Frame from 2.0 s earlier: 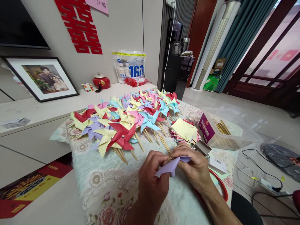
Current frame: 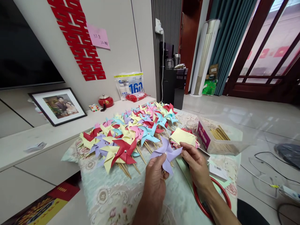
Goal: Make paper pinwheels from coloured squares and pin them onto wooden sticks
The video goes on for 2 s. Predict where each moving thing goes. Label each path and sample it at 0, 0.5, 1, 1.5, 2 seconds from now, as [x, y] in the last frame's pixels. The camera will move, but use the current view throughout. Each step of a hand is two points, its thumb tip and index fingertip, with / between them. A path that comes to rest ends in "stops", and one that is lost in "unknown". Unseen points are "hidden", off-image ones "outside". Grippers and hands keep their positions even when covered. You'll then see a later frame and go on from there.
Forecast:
left hand: [167, 154]/[164, 158] [163, 155]/[161, 157] [167, 157]/[165, 159] [166, 157]/[165, 157] [175, 158]/[172, 158]
right hand: [182, 151]/[181, 144] [174, 160]/[172, 151] [174, 161]/[172, 160] [175, 161]/[171, 153] [177, 166]/[170, 154]

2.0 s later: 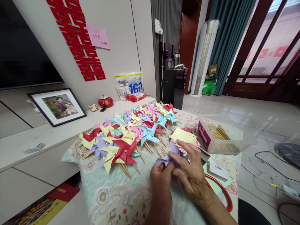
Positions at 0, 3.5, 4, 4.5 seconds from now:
purple paper pinwheel: [171, 157] [136, 145] stops
right hand: [177, 166]/[170, 153] [153, 165]/[153, 168] [177, 154]/[177, 158] [201, 142]/[197, 142]

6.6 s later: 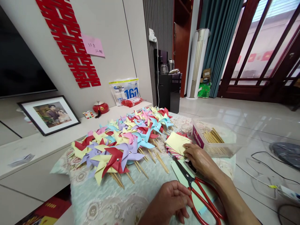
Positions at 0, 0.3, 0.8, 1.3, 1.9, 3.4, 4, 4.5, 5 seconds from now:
left hand: [188, 203]/[189, 195] [189, 203]/[189, 195] [189, 203]/[190, 195] [190, 204]/[190, 196] [190, 204]/[190, 196] [191, 203]/[191, 198] [191, 204]/[192, 198] [191, 203]/[192, 198] [179, 174]/[184, 154]
right hand: [187, 153]/[185, 160] [186, 152]/[183, 157] [186, 151]/[183, 156] [187, 151]/[184, 156] [187, 152]/[182, 154] [185, 143]/[181, 139] [184, 143]/[183, 147] [186, 145]/[185, 151] [185, 145]/[183, 147]

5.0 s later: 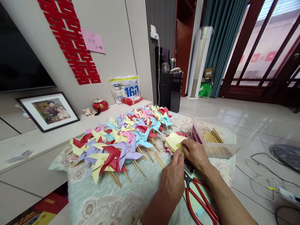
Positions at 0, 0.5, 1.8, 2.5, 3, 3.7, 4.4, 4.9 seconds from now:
yellow paper square: [175, 141] [176, 141] [155, 223] [153, 220] [152, 219] [153, 216] [154, 220] [150, 224]
left hand: [177, 174]/[183, 154] [178, 162]/[183, 154] outside outside outside outside outside outside
right hand: [184, 145]/[182, 147] [185, 141]/[182, 143] outside [166, 217]/[157, 200] [167, 213]/[158, 199] outside outside [169, 215]/[159, 191]

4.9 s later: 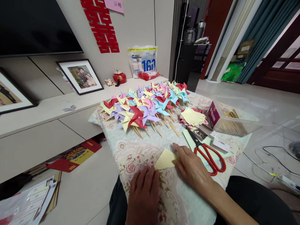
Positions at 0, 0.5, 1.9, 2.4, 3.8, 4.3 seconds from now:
yellow paper square: [165, 160] [167, 157] [169, 154] [172, 155] [175, 157] [175, 157]
left hand: [155, 184]/[159, 172] [160, 190]/[166, 179] [169, 161]/[171, 164] [173, 162]/[172, 165] stops
right hand: [179, 160]/[173, 145] [174, 158]/[173, 140] [177, 159]/[174, 162] [175, 160]/[174, 164] [175, 154]/[177, 160] [173, 154]/[178, 158]

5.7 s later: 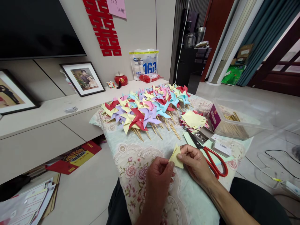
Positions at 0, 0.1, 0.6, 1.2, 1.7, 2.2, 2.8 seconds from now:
yellow paper square: [176, 157] [177, 158] [176, 158] [179, 159] [174, 155] [170, 155] [168, 153]
left hand: [174, 161]/[171, 166] [174, 162]/[171, 166] [174, 163]/[171, 168] [173, 164]/[171, 170] [171, 161]/[169, 166] [169, 161]/[168, 166] [168, 158]/[166, 162]
right hand: [177, 155]/[181, 158] [177, 155]/[181, 158] [176, 156]/[174, 147] [172, 160]/[177, 164] [172, 165]/[169, 157] [171, 163]/[167, 154] [170, 161]/[168, 154]

